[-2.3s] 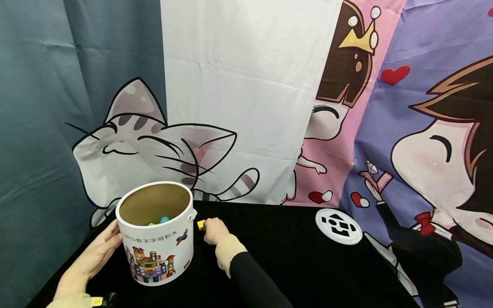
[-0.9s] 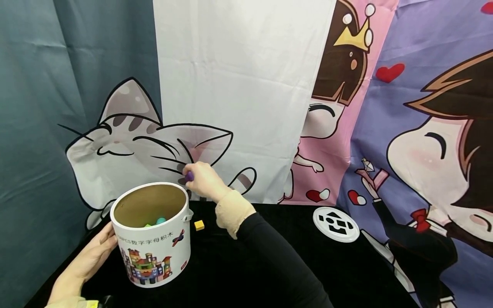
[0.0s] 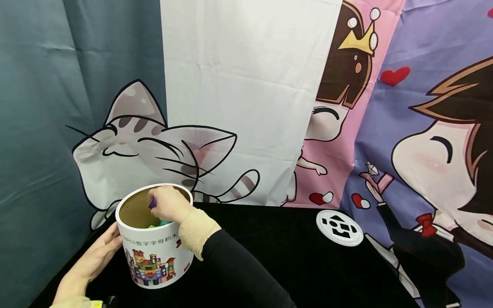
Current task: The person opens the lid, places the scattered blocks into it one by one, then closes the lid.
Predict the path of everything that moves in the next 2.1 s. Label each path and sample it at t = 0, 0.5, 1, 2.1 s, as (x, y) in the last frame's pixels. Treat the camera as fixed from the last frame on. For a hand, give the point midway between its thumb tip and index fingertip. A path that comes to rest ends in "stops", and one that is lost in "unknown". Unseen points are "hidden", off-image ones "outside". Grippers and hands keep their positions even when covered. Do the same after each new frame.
purple block: (153, 204) (153, 209) hidden (153, 226)
right hand: (148, 209) (150, 214) (142, 206) (205, 184)

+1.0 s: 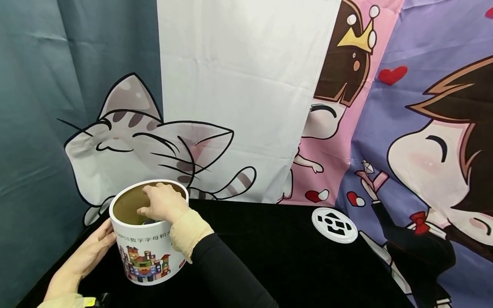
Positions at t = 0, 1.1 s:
right hand: (136, 202) (201, 180)

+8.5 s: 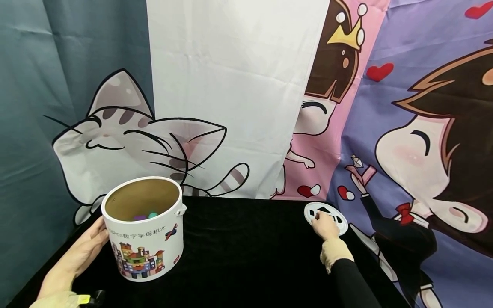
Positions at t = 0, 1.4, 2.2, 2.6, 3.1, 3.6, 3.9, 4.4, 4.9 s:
white lid with shape cutouts: (327, 218) (324, 220) (321, 207) (313, 204) (286, 193) (227, 184) (188, 189) (154, 184) (138, 195)
right hand: (316, 223) (347, 233) (339, 208) (324, 197) (287, 187) (228, 201) (189, 211) (152, 208) (131, 219)

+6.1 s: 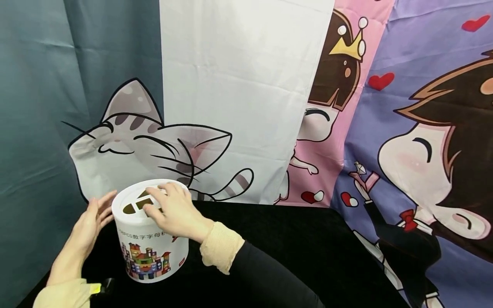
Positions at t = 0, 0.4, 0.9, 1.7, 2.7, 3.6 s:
white lid with shape cutouts: (151, 201) (151, 201) (152, 201) (152, 202) (206, 193) hidden
white printed toy bucket: (153, 234) (153, 234) (153, 234) (153, 234) (206, 222) hidden
left hand: (107, 196) (132, 175) (142, 180) (121, 188) (187, 213) unknown
right hand: (143, 199) (161, 184) (166, 187) (185, 203) (223, 216) unknown

